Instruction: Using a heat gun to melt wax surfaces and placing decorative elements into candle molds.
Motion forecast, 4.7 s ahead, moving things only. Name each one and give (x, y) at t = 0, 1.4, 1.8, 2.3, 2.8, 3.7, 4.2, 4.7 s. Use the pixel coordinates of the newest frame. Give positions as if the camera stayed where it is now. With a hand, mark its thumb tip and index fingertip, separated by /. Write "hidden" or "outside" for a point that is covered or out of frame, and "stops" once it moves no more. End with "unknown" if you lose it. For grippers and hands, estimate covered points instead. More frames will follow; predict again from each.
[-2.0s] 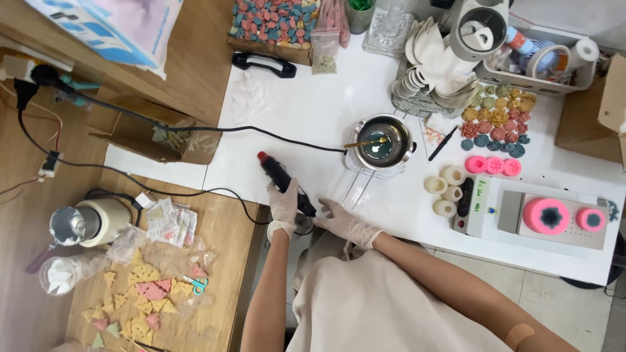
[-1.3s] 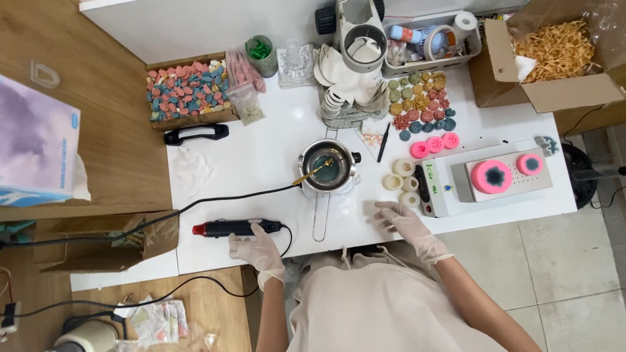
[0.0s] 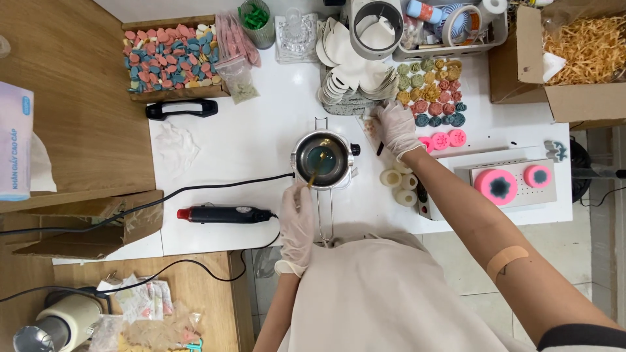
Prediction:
gold stirring spoon: (316, 171) (316, 171) (316, 171) (316, 171) (316, 171) (296, 144) (312, 149) (312, 149)
folded white tissue: (372, 121) (330, 139) (347, 163) (336, 189) (358, 182) (366, 183) (356, 168) (340, 182)
left hand: (302, 191)/(302, 187) (306, 204)/(323, 219) (308, 201)/(325, 216) (309, 204)/(329, 218) (327, 210)/(310, 210) (283, 139)/(274, 143) (279, 146)/(275, 152) (314, 200)/(332, 219)
right hand: (377, 123)/(374, 114) (321, 150)/(326, 146) (347, 176)/(342, 167) (339, 195)/(334, 188) (368, 180)/(356, 173) (377, 178)/(367, 174) (360, 169)/(356, 162) (337, 190)/(336, 182)

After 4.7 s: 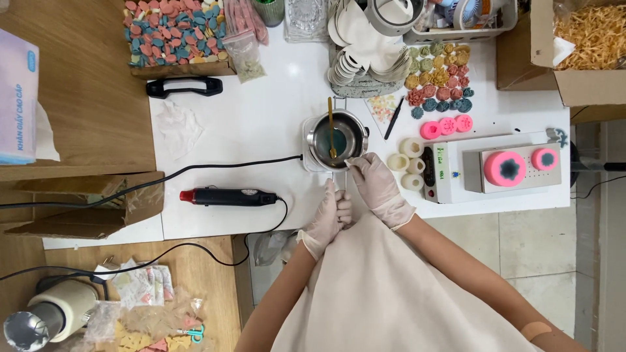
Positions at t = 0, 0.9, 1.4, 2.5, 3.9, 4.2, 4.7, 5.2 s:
steel melting pot with wire handle: (335, 140) (327, 138) (327, 140) (324, 143) (349, 154) stops
folded white tissue: (351, 164) (297, 136) (333, 82) (360, 118) stops
left hand: (328, 180)/(346, 199) (321, 183)/(336, 195) (319, 181)/(338, 199) (316, 180)/(333, 200) (435, 171)/(435, 154) (415, 152)/(424, 126) (399, 156)/(402, 141) (410, 154)/(410, 141)
right hand: (353, 168)/(352, 160) (294, 149)/(293, 144) (329, 86)/(328, 79) (331, 137)/(331, 132) (483, 200)/(461, 189) (617, 188)/(589, 178) outside/(625, 156) (596, 179)/(610, 148)

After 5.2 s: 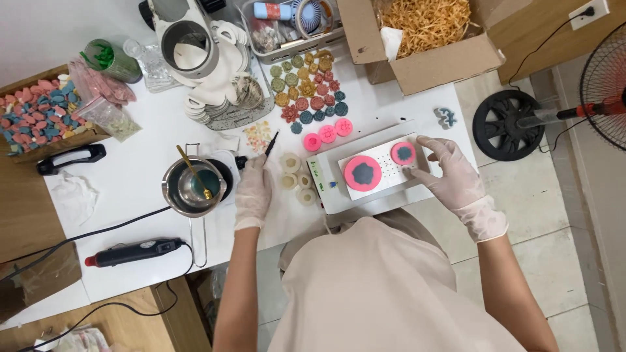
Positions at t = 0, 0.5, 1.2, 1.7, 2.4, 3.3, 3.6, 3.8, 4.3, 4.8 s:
black tweezers: (271, 145) (271, 145) (271, 145) (271, 145) (271, 145) (274, 161) (274, 163) (268, 166) (246, 177) (231, 210)
small white crumpled scrap: hidden hidden hidden hidden (239, 229) (172, 212) (179, 213) (185, 212) (201, 206) (201, 205)
left hand: (267, 175)/(268, 161) (275, 209)/(258, 193) (267, 191)/(262, 191) (264, 206)/(262, 201) (228, 231)/(227, 218) (158, 217)/(166, 205) (166, 218)/(173, 206) (172, 218)/(179, 207) (186, 206)/(193, 196) (188, 205)/(193, 196)
right hand: (411, 174)/(420, 139) (400, 174)/(409, 143) (395, 178)/(407, 143) (409, 176)/(417, 136) (329, 188)/(316, 165) (276, 153)/(274, 148) (278, 152)/(274, 147) (277, 147)/(276, 142) (225, 189)/(222, 185) (209, 219)/(200, 211)

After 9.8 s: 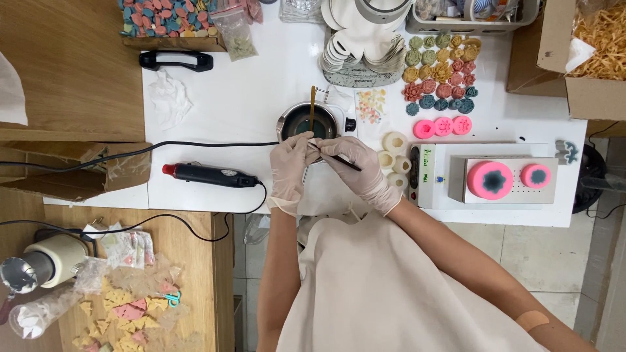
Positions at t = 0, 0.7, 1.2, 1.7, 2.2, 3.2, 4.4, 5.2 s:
black tweezers: (339, 158) (341, 155) (344, 154) (350, 134) (350, 119) (348, 125) (353, 122) (353, 146)
small white crumpled scrap: (314, 144) (311, 139) (312, 139) (313, 136) (314, 136) (315, 136) (312, 131) (306, 131)
left hand: (303, 138)/(311, 134) (301, 134)/(307, 130) (301, 134)/(308, 129) (302, 129)/(310, 124) (307, 129)/(313, 123) (309, 130)/(315, 127) (305, 123)/(313, 119) (294, 127)/(302, 121)
right hand: (323, 157)/(326, 151) (329, 152)/(331, 145) (331, 151)/(331, 144) (336, 135)/(335, 132) (337, 124)/(335, 120) (337, 133)/(334, 130) (339, 133)/(337, 127) (335, 149)/(337, 140)

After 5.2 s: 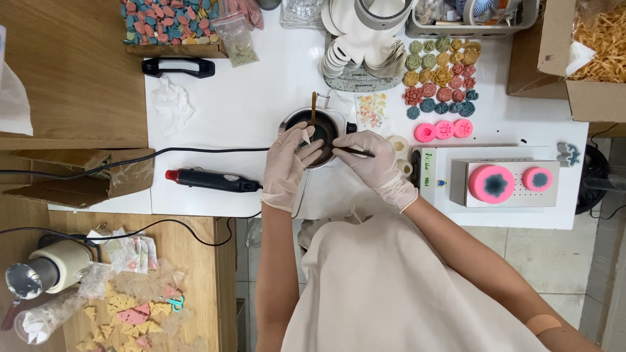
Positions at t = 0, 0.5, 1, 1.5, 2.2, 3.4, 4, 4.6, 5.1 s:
black tweezers: (352, 151) (349, 136) (363, 136) (358, 130) (348, 137) (352, 131) (358, 125) (356, 131) (352, 122)
small white crumpled scrap: (306, 136) (307, 139) (311, 141) (314, 149) (316, 149) (318, 146) (320, 143) (313, 136) (312, 133)
left hand: (295, 132)/(303, 126) (299, 136)/(304, 127) (300, 131)/(311, 119) (301, 129)/(327, 132) (315, 134)/(330, 136) (316, 135)/(331, 138) (317, 127)/(332, 132) (308, 123)/(325, 128) (305, 122)/(311, 133)
right hand: (335, 154)/(337, 145) (333, 143)/(333, 134) (346, 142)/(346, 130) (343, 138)/(337, 131) (338, 147)/(332, 141) (341, 141)/(335, 137) (345, 132)/(337, 128) (344, 141)/(338, 137) (342, 129)/(336, 124)

